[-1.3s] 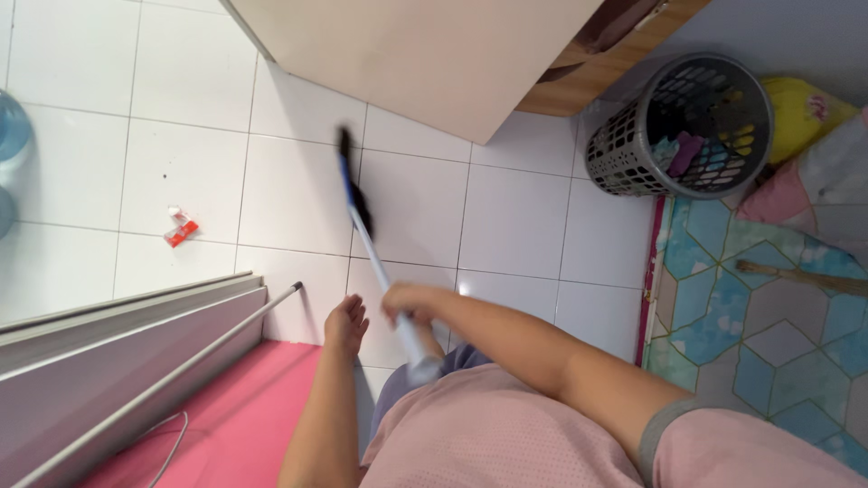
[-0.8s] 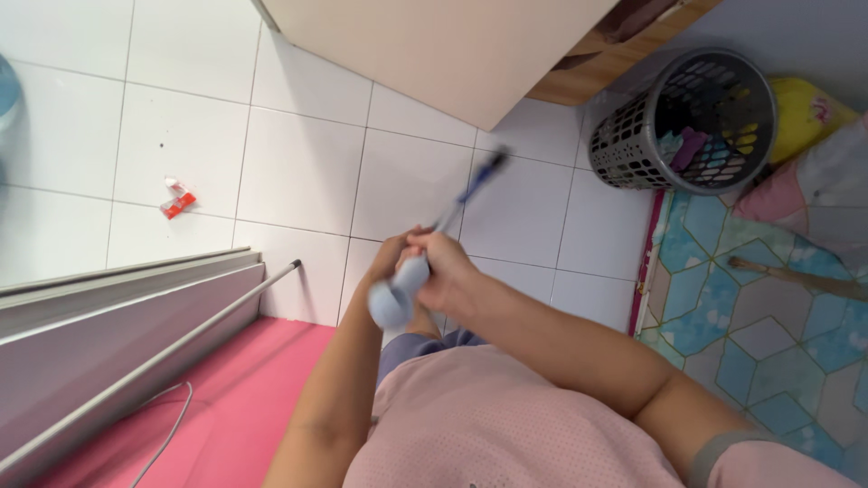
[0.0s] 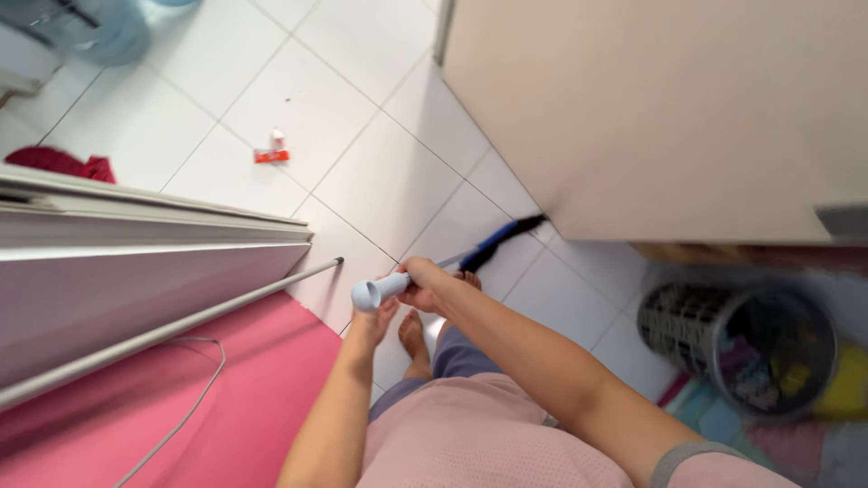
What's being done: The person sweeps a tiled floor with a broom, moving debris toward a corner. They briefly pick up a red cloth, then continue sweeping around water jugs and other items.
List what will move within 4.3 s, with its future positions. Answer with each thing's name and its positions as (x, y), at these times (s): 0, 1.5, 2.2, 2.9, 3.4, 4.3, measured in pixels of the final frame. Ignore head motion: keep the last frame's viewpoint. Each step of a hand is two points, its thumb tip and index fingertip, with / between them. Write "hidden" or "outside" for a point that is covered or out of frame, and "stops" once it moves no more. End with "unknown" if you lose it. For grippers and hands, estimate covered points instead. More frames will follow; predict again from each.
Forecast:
blue broom with black bristles: (454, 262) (317, 204) (400, 268) (382, 346) (448, 271) (426, 258)
gray pole with green and orange head: (156, 335) (101, 347) (198, 414) (268, 477) (278, 438) (262, 392)
left hand: (376, 282)/(383, 279) (157, 313)/(157, 322) (252, 385)/(247, 391) (314, 452)/(313, 460) (323, 413)/(320, 418) (306, 361)/(302, 367)
right hand: (401, 272)/(397, 271) (315, 220)/(315, 220) (424, 253)/(434, 248) (400, 339)/(409, 338) (480, 276)/(482, 268) (462, 248)/(467, 243)

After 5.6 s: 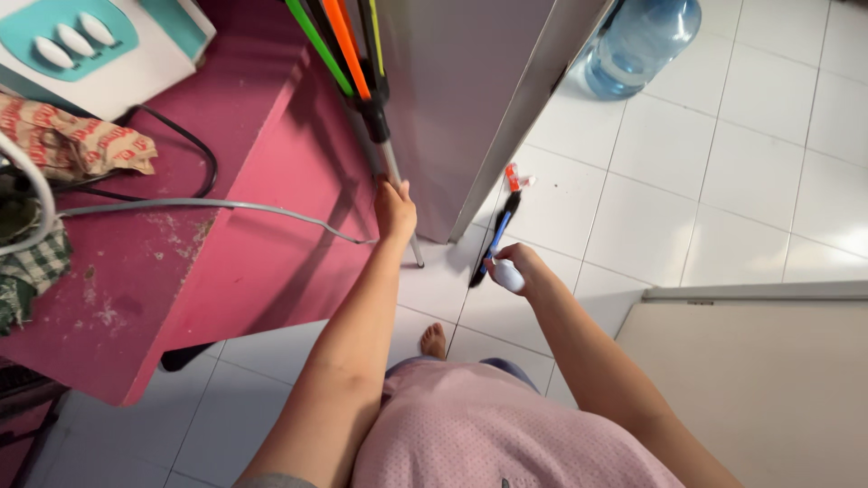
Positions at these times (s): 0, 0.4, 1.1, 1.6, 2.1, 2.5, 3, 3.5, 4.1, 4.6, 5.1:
blue broom with black bristles: (494, 249) (520, 287) (523, 298) (537, 291) (539, 322) (592, 341) (515, 307) (578, 354) (505, 311) (586, 349) (512, 324)
gray pole with green and orange head: (387, 149) (376, 158) (381, 168) stops
left hand: (406, 182)/(392, 178) (422, 219)/(406, 217) (482, 267)/(466, 258) (466, 268)/(454, 262) (489, 300)/(479, 295) (509, 336)/(500, 330) (476, 320)/(469, 316) (494, 332)/(488, 329) (458, 333)/(455, 329) (489, 330)/(485, 326) (486, 327)/(481, 324)
right hand: (500, 254)/(494, 260) (533, 302)/(535, 310) (533, 330)/(529, 333) (558, 326)/(552, 331) (555, 357)/(551, 365) (613, 375)/(608, 380) (528, 325)/(530, 335) (587, 383)/(586, 395) (514, 338)/(514, 348) (592, 376)/(587, 383) (527, 347)/(526, 358)

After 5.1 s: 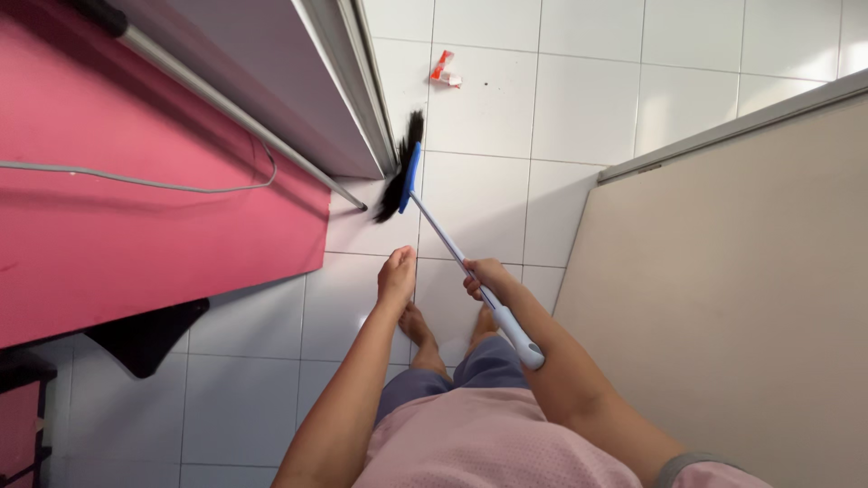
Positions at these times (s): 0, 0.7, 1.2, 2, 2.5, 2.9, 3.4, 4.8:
blue broom with black bristles: (446, 241) (561, 236) (505, 251) (525, 134) (575, 187) (488, 136) (622, 91) (607, 37)
left hand: (412, 251)/(411, 249) (448, 264)/(445, 262) (488, 237)/(484, 237) (453, 141)/(450, 145) (489, 133)/(485, 134) (415, 151)/(413, 154) (542, 99)/(535, 102) (528, 74)/(522, 76)
right hand: (466, 260)/(468, 271) (587, 263)/(580, 265) (537, 288)/(538, 288) (549, 176)/(552, 177) (542, 213)/(542, 221) (455, 168)/(454, 170) (598, 132)/(599, 135) (601, 71)/(607, 73)

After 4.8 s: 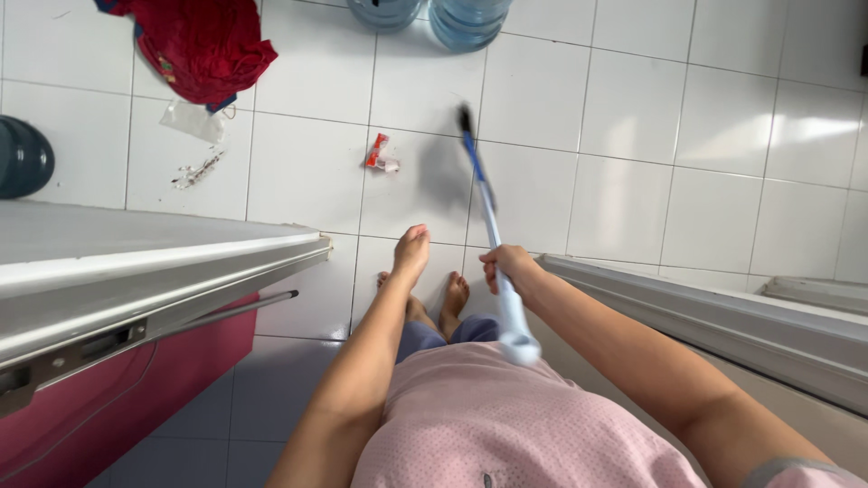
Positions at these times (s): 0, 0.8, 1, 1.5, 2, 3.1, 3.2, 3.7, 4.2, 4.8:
blue broom with black bristles: (491, 224) (338, 230) (320, 205) (432, 216) (452, 242) (473, 302) (477, 313) (359, 315) (349, 239) (499, 275)
red and white wrapper: (380, 156) (380, 156) (268, 170) (253, 170) stops
left hand: (426, 230)/(425, 224) (325, 272)/(329, 265) (325, 267)/(327, 261) (371, 216)/(384, 215) (346, 256)/(360, 252) (385, 281)/(403, 273) (373, 288)/(388, 282) (296, 323)/(313, 317) (312, 322)/(332, 315) (424, 277)/(440, 273)
right hand: (484, 257)/(489, 260) (349, 288)/(348, 292) (350, 236)/(355, 245) (401, 240)/(403, 243) (404, 273)/(406, 275) (430, 323)/(429, 325) (431, 325)/(430, 326) (321, 341)/(322, 342) (358, 281)/(366, 278) (464, 287)/(464, 291)

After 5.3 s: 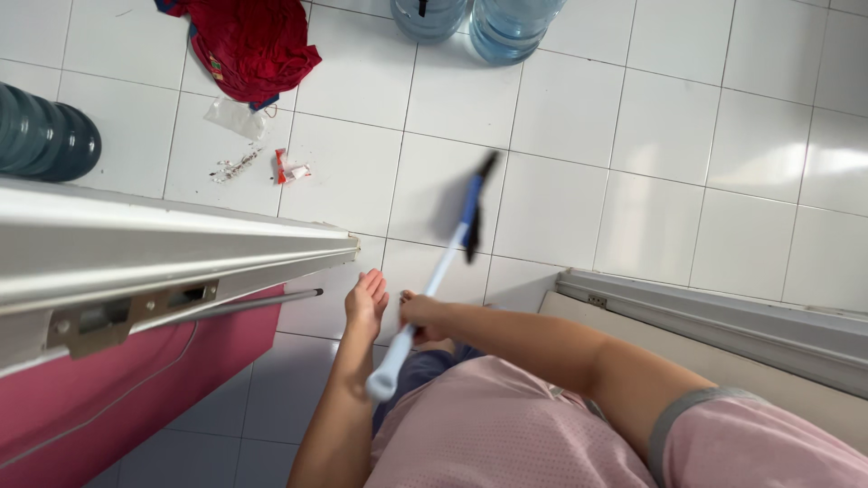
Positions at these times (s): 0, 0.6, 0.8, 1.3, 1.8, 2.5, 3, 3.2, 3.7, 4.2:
blue broom with black bristles: (441, 268) (494, 197) (593, 186) (649, 207) (561, 134) (460, 147) (581, 71) (570, 74) (544, 118) (593, 73)
left hand: (363, 276)/(373, 270) (462, 189)/(466, 197) (540, 184)/(550, 200) (544, 158)/(558, 169) (454, 145)/(470, 151) (426, 179)/(437, 178) (545, 91)/(532, 97) (541, 118)/(531, 125) (532, 124)/(529, 130) (533, 106)/(527, 113)
right hand: (402, 323)/(399, 303) (504, 222)/(509, 229) (557, 195)/(557, 194) (602, 196)/(602, 200) (525, 180)/(526, 185) (489, 179)/(488, 184) (598, 114)/(605, 121) (592, 113)/(594, 107) (608, 142)/(575, 136) (643, 107)/(625, 98)

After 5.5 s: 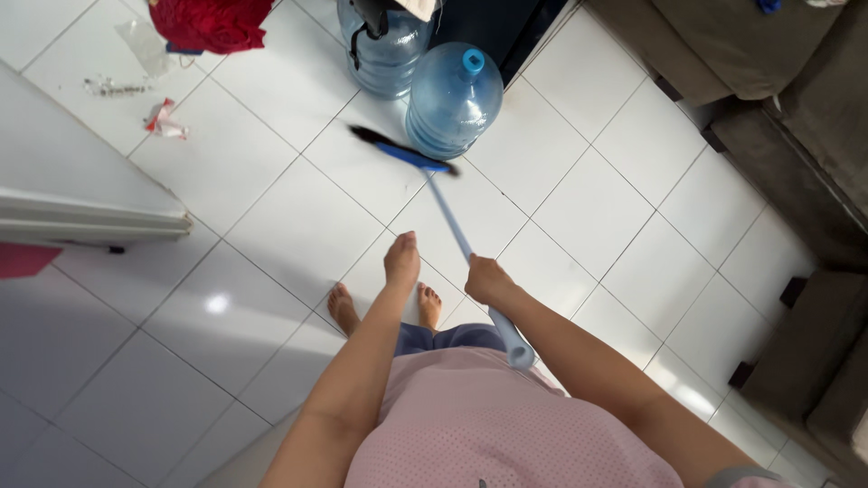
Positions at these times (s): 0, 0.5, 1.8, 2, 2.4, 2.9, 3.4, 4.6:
blue broom with black bristles: (454, 228) (481, 234) (401, 282) (359, 263) (370, 229) (338, 208) (249, 172) (270, 221)
left hand: (410, 234)/(414, 238) (403, 271)/(406, 270) (366, 319)/(371, 312) (363, 333)/(371, 326) (362, 258)/(365, 252) (255, 237)/(266, 233) (236, 210)/(238, 204) (218, 226)/(237, 227)
right hand: (476, 281)/(475, 263) (510, 288)/(504, 261) (418, 353)/(415, 351) (386, 298)/(385, 301) (387, 253)/(399, 246) (318, 256)/(318, 256) (272, 210)/(286, 207) (254, 269)/(253, 274)

